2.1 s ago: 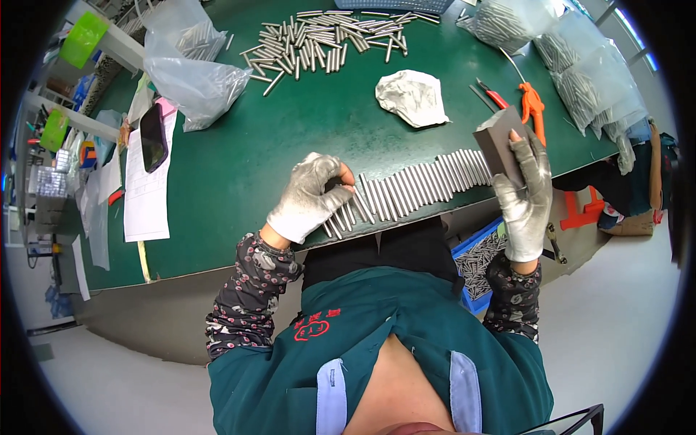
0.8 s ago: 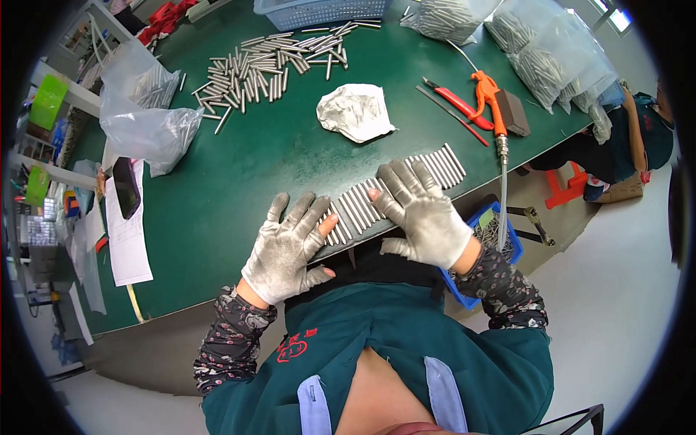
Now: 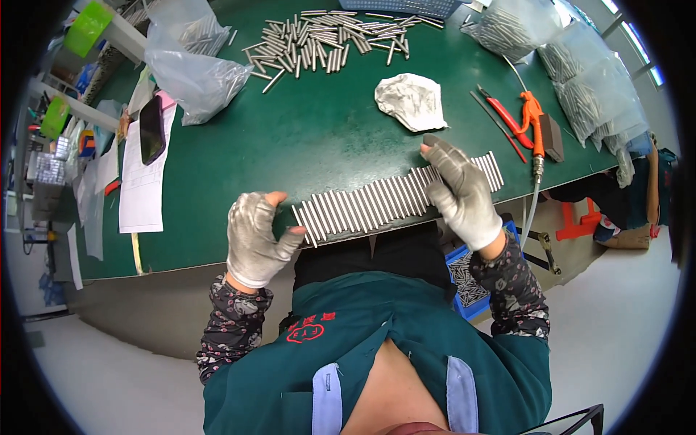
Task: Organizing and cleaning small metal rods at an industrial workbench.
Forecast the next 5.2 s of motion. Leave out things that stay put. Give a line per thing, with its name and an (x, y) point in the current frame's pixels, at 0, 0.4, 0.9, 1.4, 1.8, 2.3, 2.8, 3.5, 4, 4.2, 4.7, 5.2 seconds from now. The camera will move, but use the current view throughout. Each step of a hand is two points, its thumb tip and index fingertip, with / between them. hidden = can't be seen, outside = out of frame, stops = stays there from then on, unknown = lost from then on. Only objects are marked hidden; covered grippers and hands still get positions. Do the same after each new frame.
bunch of small metal rods: (370, 207) (355, 209) (358, 210) (358, 207) (353, 203) (352, 205) (355, 211) (348, 188) (341, 170) (345, 168) (343, 168) (353, 163)
left hand: (314, 236)/(288, 197) (324, 250)/(307, 210) (361, 236)/(354, 194) (352, 219)/(343, 191) (327, 196)/(325, 178) (346, 236)/(336, 214) (355, 278)/(369, 263) (383, 271)/(396, 247) (379, 203)/(359, 145) (375, 197)/(356, 138) (367, 202)/(348, 133) (380, 192)/(349, 107)
right hand: (423, 192)/(423, 149) (390, 203)/(384, 171) (353, 209)/(346, 176) (352, 205)/(347, 180) (353, 202)/(346, 181) (342, 225)/(339, 188) (350, 236)/(347, 209) (353, 282)/(339, 242) (358, 195)/(356, 146) (348, 185)/(348, 147) (348, 185)/(355, 146) (354, 181)/(365, 147)

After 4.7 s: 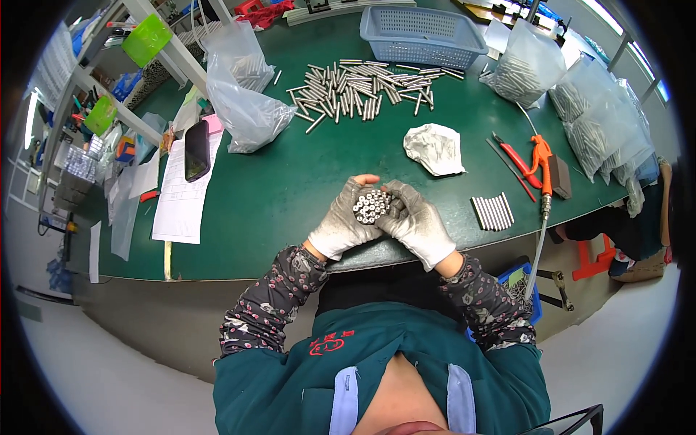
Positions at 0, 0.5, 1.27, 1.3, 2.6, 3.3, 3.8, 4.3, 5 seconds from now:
orange air blow gun: (541, 157) (541, 157) (541, 157) (541, 157) (559, 193) (539, 271) (511, 241) (501, 232) (485, 224)
bunch of small metal rods: (372, 206) (382, 202) (374, 201) (374, 203) (382, 201) (393, 201) (399, 209) (397, 208) (396, 204)
left hand: (392, 236)/(378, 176) (403, 229)/(380, 152) (390, 222)/(388, 156) (386, 222)/(384, 157) (391, 221)/(393, 160) (399, 217)/(402, 192) (402, 224)/(405, 201) (400, 224)/(404, 201) (400, 223)/(403, 189)
right hand: (376, 221)/(383, 187) (381, 217)/(392, 188) (452, 204)/(452, 179) (473, 190)/(474, 169) (552, 228)/(541, 203) (517, 305)/(512, 284) (511, 270)/(527, 250) (500, 265)/(516, 244) (485, 252)/(506, 240)

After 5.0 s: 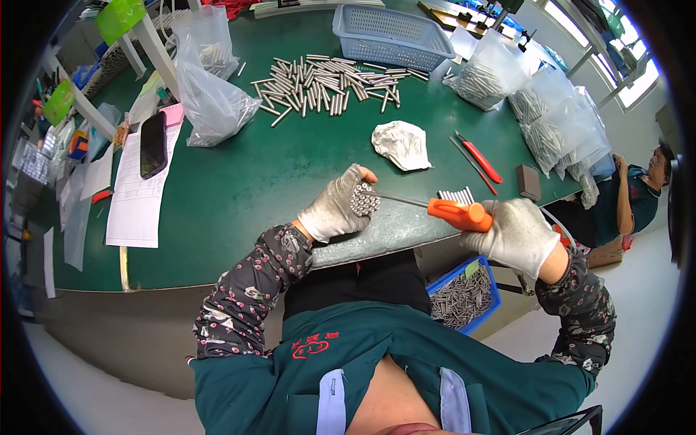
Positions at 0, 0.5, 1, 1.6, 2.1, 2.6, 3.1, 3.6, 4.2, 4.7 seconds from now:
orange air blow gun: (460, 214) (455, 214) (457, 207) (462, 210) (471, 217) (478, 218) (474, 225) (460, 228) (455, 221) (469, 212)
right hand: (462, 240)/(478, 228) (464, 233)/(478, 224) (462, 234)/(477, 226) (467, 234)/(481, 221) (475, 241)/(486, 224) (482, 247)/(492, 228) (476, 255)/(485, 238) (463, 253)/(477, 239) (458, 249)/(474, 235) (469, 242)/(483, 230)

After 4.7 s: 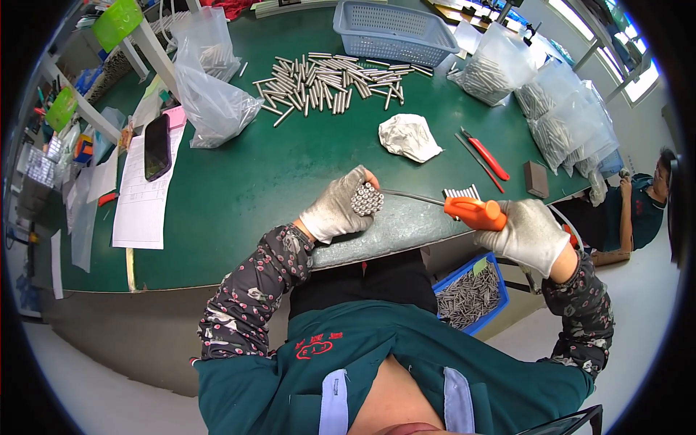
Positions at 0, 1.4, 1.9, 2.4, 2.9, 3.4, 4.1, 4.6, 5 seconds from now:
orange air blow gun: (474, 212) (478, 221) (477, 227) (494, 187) (517, 137) (500, 146) stops
bunch of small metal rods: (367, 199) (365, 199) (364, 200) (366, 197) (349, 208) (351, 205) (357, 202) (349, 194) (352, 194)
single small metal rod: hidden hidden hidden (389, 222) (389, 222) (389, 222) (383, 211) (368, 199) hidden
left hand: (373, 218)/(375, 192) (372, 219)/(372, 193) (371, 219)/(372, 194) (371, 216)/(372, 191) (359, 225)/(359, 200) (362, 221)/(360, 196) (364, 217)/(366, 192) (365, 214)/(361, 177) (366, 214)/(364, 167)
right hand: (475, 243)/(489, 230) (484, 245)/(493, 229) (481, 252)/(492, 238) (491, 215)/(492, 211) (509, 144)/(513, 151) (507, 148)/(520, 136) (396, 211)/(397, 208) (373, 198)/(369, 189) (373, 184)/(375, 174)

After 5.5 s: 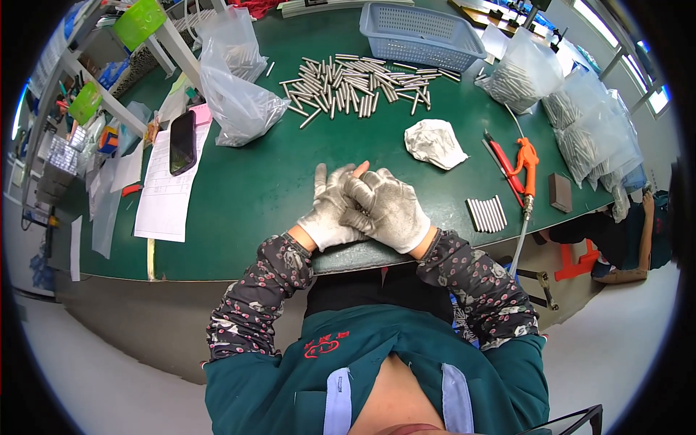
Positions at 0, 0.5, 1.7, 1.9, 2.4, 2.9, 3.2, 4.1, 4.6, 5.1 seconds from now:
bunch of small metal rods: (357, 199) (371, 197) (340, 196) (345, 199) (390, 193) (380, 188) (369, 176) (362, 186) (374, 180) (410, 189)
left hand: (372, 238)/(375, 178) (341, 222)/(335, 204) (358, 215)/(333, 147) (355, 220)/(340, 147) (351, 204)/(348, 160) (415, 207)/(388, 159) (395, 185)/(375, 162) (380, 205)/(372, 166) (390, 199)/(388, 152) (427, 207)/(427, 164)
right hand: (345, 216)/(350, 185) (368, 187)/(366, 184) (352, 207)/(344, 187) (353, 212)/(343, 198) (391, 165)/(387, 162) (388, 167)/(373, 165) (393, 169)/(375, 162) (387, 193)/(382, 177) (395, 190)/(394, 174) (426, 184)/(423, 174)

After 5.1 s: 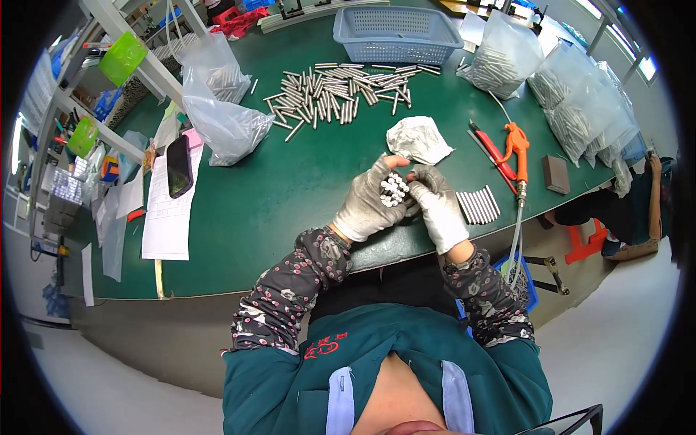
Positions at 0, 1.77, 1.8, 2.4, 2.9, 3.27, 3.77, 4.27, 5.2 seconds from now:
bunch of small metal rods: (394, 189) (407, 217) (408, 217) (404, 213) (408, 203) (403, 205) (390, 215) (384, 206) (349, 164)
left hand: (412, 205)/(406, 164) (407, 206)/(435, 170) (407, 204)/(437, 173) (400, 228)/(438, 156) (416, 261)/(402, 127) (399, 257)/(411, 167) (405, 255)/(405, 185) (405, 233)/(399, 181) (379, 171)/(357, 142)
right hand: (410, 183)/(406, 173) (400, 179)/(383, 178) (400, 178)/(383, 178) (367, 205)/(356, 181) (393, 188)/(382, 185) (398, 183)/(389, 184) (395, 191)/(379, 184) (373, 205)/(365, 193) (364, 171)/(353, 163)

